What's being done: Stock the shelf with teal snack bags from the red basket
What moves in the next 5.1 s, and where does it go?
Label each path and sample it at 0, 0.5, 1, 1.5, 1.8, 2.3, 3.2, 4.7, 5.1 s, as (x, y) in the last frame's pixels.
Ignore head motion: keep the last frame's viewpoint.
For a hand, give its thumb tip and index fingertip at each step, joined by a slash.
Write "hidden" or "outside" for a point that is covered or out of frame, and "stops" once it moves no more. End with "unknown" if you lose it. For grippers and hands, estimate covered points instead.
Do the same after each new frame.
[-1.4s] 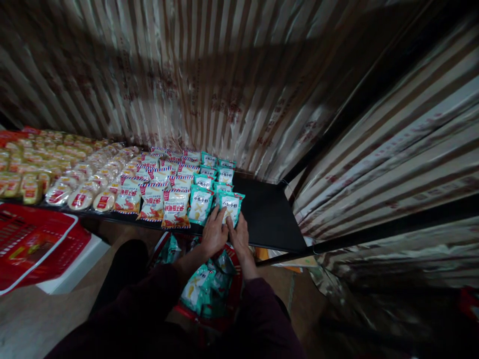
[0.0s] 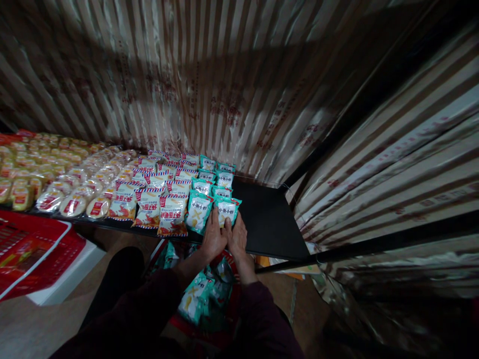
left hand: (226, 226)/(219, 207) (227, 223)/(218, 206) (224, 223)/(216, 205) (224, 221)/(216, 205) (224, 222)/(215, 207) (224, 223)/(217, 207) (222, 249)/(221, 224) (192, 317)/(193, 289) (191, 310)/(196, 289)
right hand: (229, 220)/(237, 211) (231, 216)/(234, 209) (229, 215)/(234, 208) (228, 214)/(230, 206) (228, 215)/(237, 206) (227, 215)/(233, 207) (230, 225)/(237, 217) (200, 297)/(204, 285) unknown

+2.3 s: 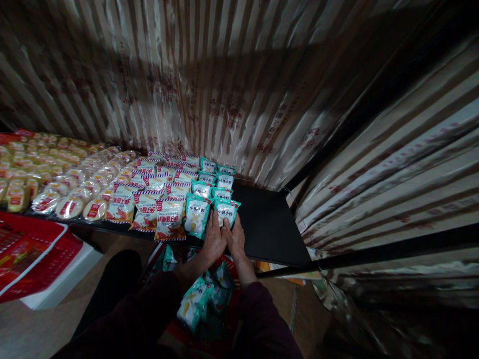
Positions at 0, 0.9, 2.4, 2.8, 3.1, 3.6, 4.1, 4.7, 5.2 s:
teal snack bag: hidden hidden (193, 309) (195, 311) (198, 308) (207, 294) (207, 287) (211, 283) (212, 283)
left hand: (224, 227)/(217, 211) (222, 255)/(220, 229) (190, 325)/(191, 295) (189, 317)/(194, 295) (192, 315)/(196, 294) (202, 300)/(200, 290) (202, 294)/(202, 284) (203, 289)/(204, 279) (199, 289)/(198, 271)
right hand: (227, 219)/(233, 211) (230, 230)/(237, 221) (198, 303)/(203, 291) unknown

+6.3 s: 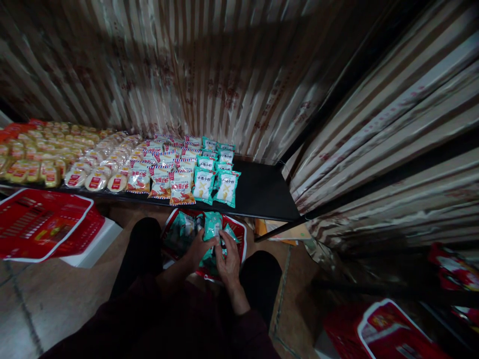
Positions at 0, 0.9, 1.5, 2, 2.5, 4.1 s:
teal snack bag: (212, 228) (217, 240) (211, 228) (213, 225) (222, 226) (241, 210)
left hand: (219, 239)/(215, 233) (219, 242)/(219, 233) (213, 234)/(215, 226) (206, 232)/(210, 226) (212, 237)/(213, 224) (230, 221)/(227, 210)
right hand: (219, 245)/(219, 234) (230, 226)/(227, 224) (211, 241)/(215, 230) (211, 243)/(218, 228) unknown

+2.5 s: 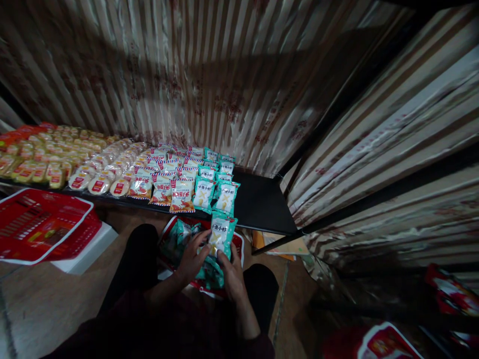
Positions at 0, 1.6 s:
teal snack bag: (220, 235) (239, 220)
left hand: (210, 245)/(211, 233) (228, 231)/(225, 220)

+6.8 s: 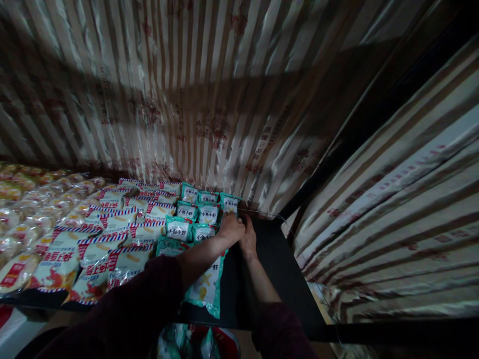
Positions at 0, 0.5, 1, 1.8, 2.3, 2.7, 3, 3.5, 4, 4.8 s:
teal snack bag: (207, 284) (207, 284) (200, 280) (204, 274) (206, 268) (202, 262) (203, 265) (203, 267) (204, 273) (202, 276)
left hand: (241, 222)/(242, 219) (210, 319)/(226, 295) (197, 311)/(191, 275) (206, 278)/(196, 250) (205, 273)/(197, 245) (204, 273)/(194, 246) (202, 278)/(192, 250) (204, 291)/(194, 257) (203, 314)/(195, 271) outside/(190, 302)
right hand: (239, 221)/(244, 214) (243, 254)/(240, 244) (221, 269)/(226, 258) (211, 255)/(212, 250) (214, 251)/(216, 245) unknown

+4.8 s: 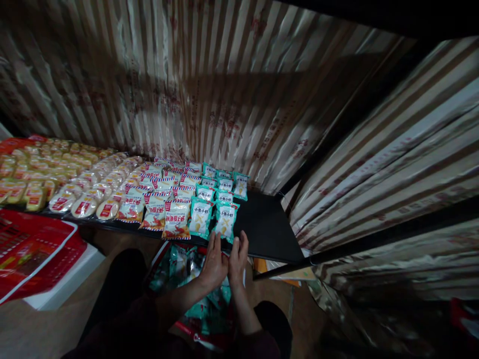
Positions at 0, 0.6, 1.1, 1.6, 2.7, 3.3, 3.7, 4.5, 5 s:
left hand: (222, 258)/(218, 234) (190, 311)/(195, 290) (188, 312)/(197, 306) (181, 233)/(177, 216) (183, 228)/(183, 212) (187, 254)/(195, 239) (171, 292)/(177, 286) (173, 316)/(178, 304) (189, 322)/(191, 311)
right hand: (237, 240)/(242, 232) (204, 296)/(202, 293) unknown

